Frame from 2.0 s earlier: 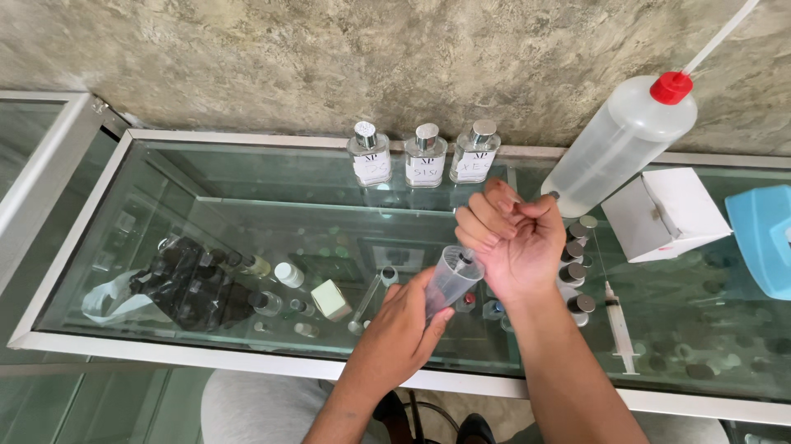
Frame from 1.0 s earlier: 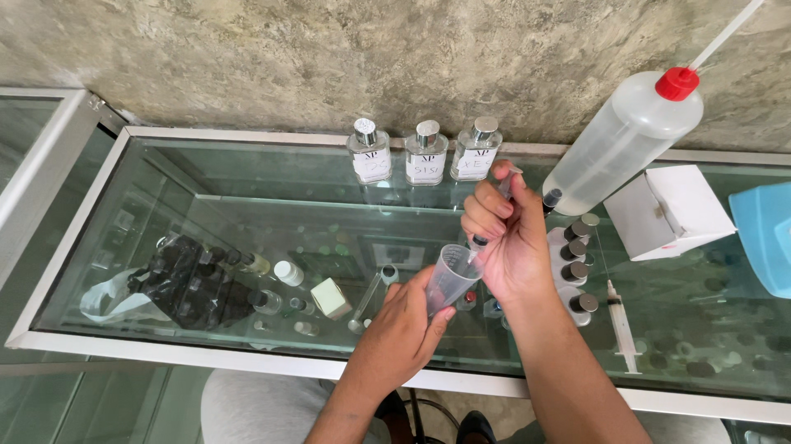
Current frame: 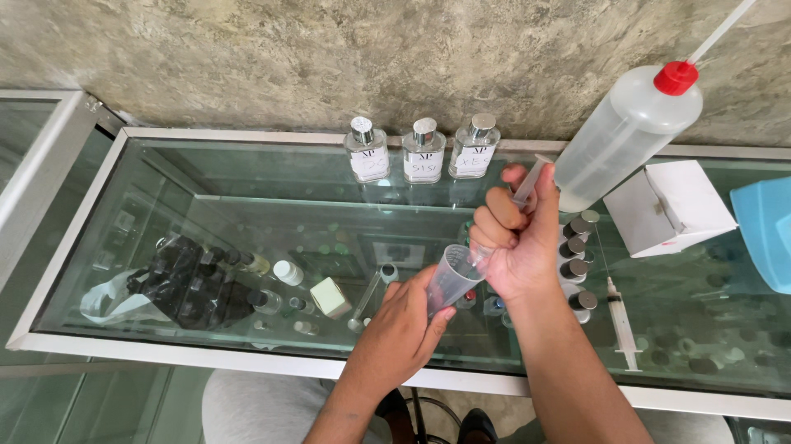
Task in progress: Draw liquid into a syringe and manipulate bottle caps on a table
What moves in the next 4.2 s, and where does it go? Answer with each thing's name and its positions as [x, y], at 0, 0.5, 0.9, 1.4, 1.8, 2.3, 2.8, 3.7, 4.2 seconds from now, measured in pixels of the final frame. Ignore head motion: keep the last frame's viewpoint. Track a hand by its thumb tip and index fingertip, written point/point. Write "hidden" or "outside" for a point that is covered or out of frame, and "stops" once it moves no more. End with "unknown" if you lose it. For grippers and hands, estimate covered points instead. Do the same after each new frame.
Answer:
clear plastic measuring cup: [449, 281] [448, 283] [445, 284] [442, 284] [440, 285] [440, 284] [438, 287] [423, 273] [413, 260]
clear plastic syringe: [508, 212] [525, 212] [530, 218] [531, 219] [529, 224] [525, 231] [510, 237] [585, 245] [482, 316]
left hand: [448, 309]/[442, 272] [449, 310]/[443, 272] [444, 312]/[440, 275] [437, 312]/[439, 275] [435, 313]/[435, 274] [435, 314]/[437, 274] [433, 317]/[437, 278] [410, 301]/[420, 264] [416, 288]/[403, 250]
right hand: [547, 170]/[511, 180] [573, 171]/[531, 230] [587, 176]/[533, 248] [600, 185]/[530, 261] [634, 195]/[531, 269] [595, 190]/[548, 258] [564, 204]/[548, 245] [684, 271]/[625, 270] [474, 354]/[451, 350]

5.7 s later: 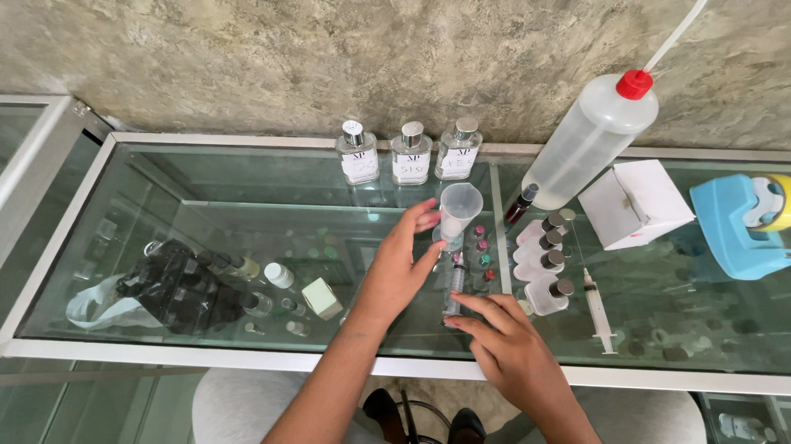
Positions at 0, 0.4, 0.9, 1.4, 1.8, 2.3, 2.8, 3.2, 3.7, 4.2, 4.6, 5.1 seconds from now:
clear plastic syringe: [455, 289] [457, 284] [482, 273] stops
small frosted bottle: [545, 296] [545, 296] [545, 296] [545, 296] [545, 296] [535, 308] [429, 319] [421, 299] [425, 297] stops
silver spray cap with dip tube: [561, 289] [561, 289] [561, 289] [561, 289] [561, 289] [554, 300] [444, 299] [430, 282] [429, 287] [429, 283] [433, 283] [395, 267]
left hand: [442, 243]/[435, 204] [452, 249]/[443, 212] [449, 257]/[445, 226] [458, 267]/[444, 218] [425, 286]/[421, 291] [419, 290]/[412, 300] [409, 287]/[425, 274] [427, 293]/[442, 267] [434, 296]/[435, 277] [443, 285]/[453, 269] [425, 291]/[438, 265] [395, 276]/[391, 260]
right hand: [479, 330]/[449, 323] [452, 340]/[446, 324] [474, 322]/[472, 314] [487, 323]/[483, 316] [546, 322]/[580, 308] [536, 322]/[560, 313] [440, 326]/[442, 304] [432, 308]/[428, 283] [437, 309]/[436, 282] stops

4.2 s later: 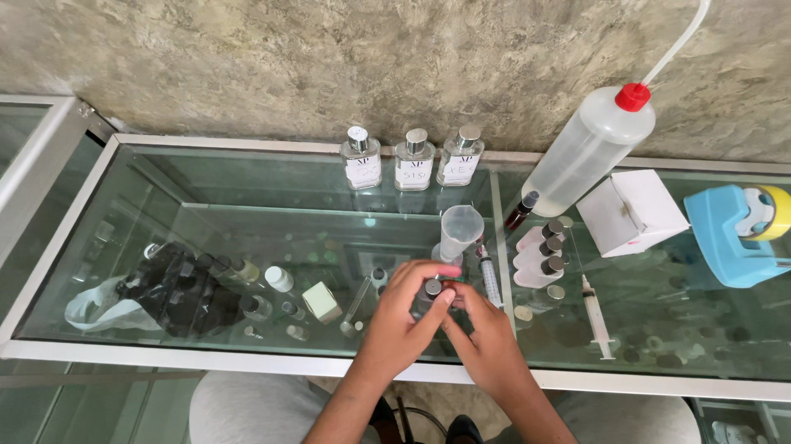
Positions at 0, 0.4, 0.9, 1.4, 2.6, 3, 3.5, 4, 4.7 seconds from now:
clear plastic measuring cup: [457, 234] [457, 234] [457, 234] [457, 234] [457, 234] [457, 234] [447, 224] [359, 276] [367, 278]
small frosted bottle: [431, 300] [436, 297] [436, 298] [441, 294] [408, 287] [413, 288] [420, 290] [414, 282] [416, 278]
silver spray cap with dip tube: [433, 287] [437, 287] [399, 271] [387, 289] [370, 264] stops
left hand: [446, 290]/[457, 273] [428, 296]/[442, 270] [399, 280]/[395, 264] [391, 302]/[384, 286] [369, 282]/[364, 253] [432, 256]/[417, 222] [459, 244]/[440, 213] [367, 295]/[378, 249] [382, 298]/[365, 255]
right hand: [443, 311]/[439, 289] [437, 312]/[438, 290] [438, 310]/[436, 288] [441, 308]/[445, 284] [412, 300]/[409, 278] [417, 300]/[412, 277] [414, 301]/[417, 285] [414, 295]/[416, 273] [417, 291]/[414, 268]

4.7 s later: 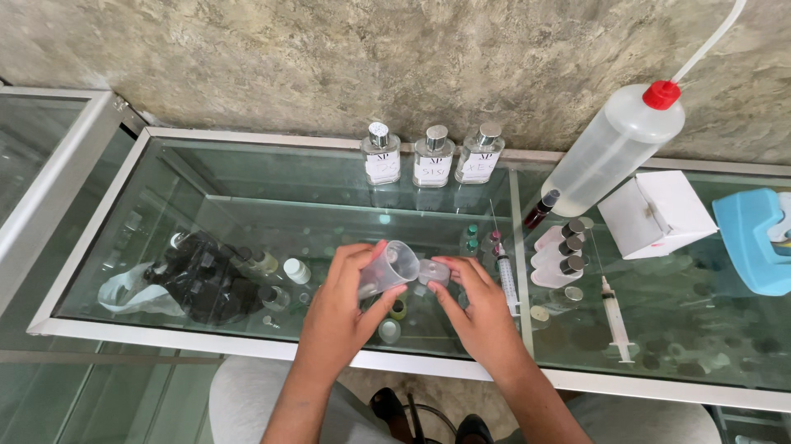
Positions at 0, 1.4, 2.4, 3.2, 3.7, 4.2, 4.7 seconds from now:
clear plastic measuring cup: [386, 271] [385, 269] [395, 263] [391, 203] [391, 203] [405, 206] [409, 205]
small frosted bottle: [434, 273] [434, 271] [438, 274] [444, 264] [434, 229] [440, 232] [440, 233]
left hand: [401, 290]/[384, 248] [398, 287]/[379, 247] [395, 265]/[394, 252] [400, 216]/[379, 186] [395, 216]/[391, 189] [404, 219]/[408, 195] [410, 219]/[412, 193]
right hand: [435, 286]/[432, 264] [437, 284]/[434, 261] [436, 286]/[438, 261] [443, 277]/[451, 251] [433, 239]/[440, 213] [437, 243]/[447, 216] [439, 243]/[447, 218]

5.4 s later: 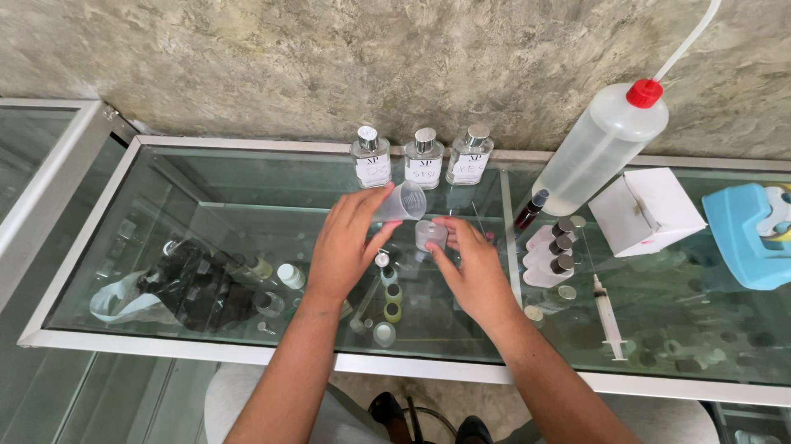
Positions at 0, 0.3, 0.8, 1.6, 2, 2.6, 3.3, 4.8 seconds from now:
left hand: [398, 223]/[392, 186] [398, 220]/[400, 195] [393, 217]/[404, 200] [396, 220]/[409, 203] stops

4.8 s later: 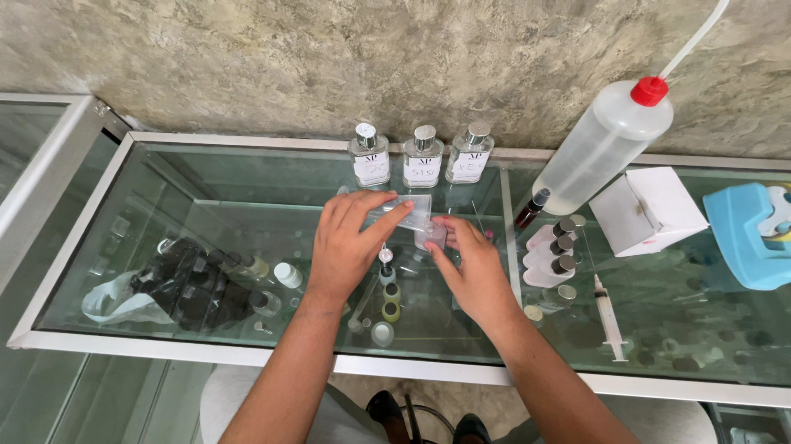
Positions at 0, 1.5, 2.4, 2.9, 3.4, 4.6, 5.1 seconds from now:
clear plastic measuring cup: [397, 210] [403, 213] [375, 200] [372, 204] stops
silver spray cap with dip tube: [386, 257] [386, 257] [386, 257] [386, 257] [386, 257] [386, 257] [407, 269]
left hand: [395, 216]/[409, 203] [395, 217]/[421, 211] [389, 216]/[362, 186] [390, 219]/[355, 189] [374, 231]/[341, 180] [400, 281]/[386, 240] [415, 281]/[408, 265]
right hand: [429, 247]/[436, 221] [428, 248]/[438, 223] [430, 251]/[438, 222] [431, 247]/[440, 217] [433, 247]/[446, 216] [449, 325]/[465, 331] [454, 324]/[450, 317]

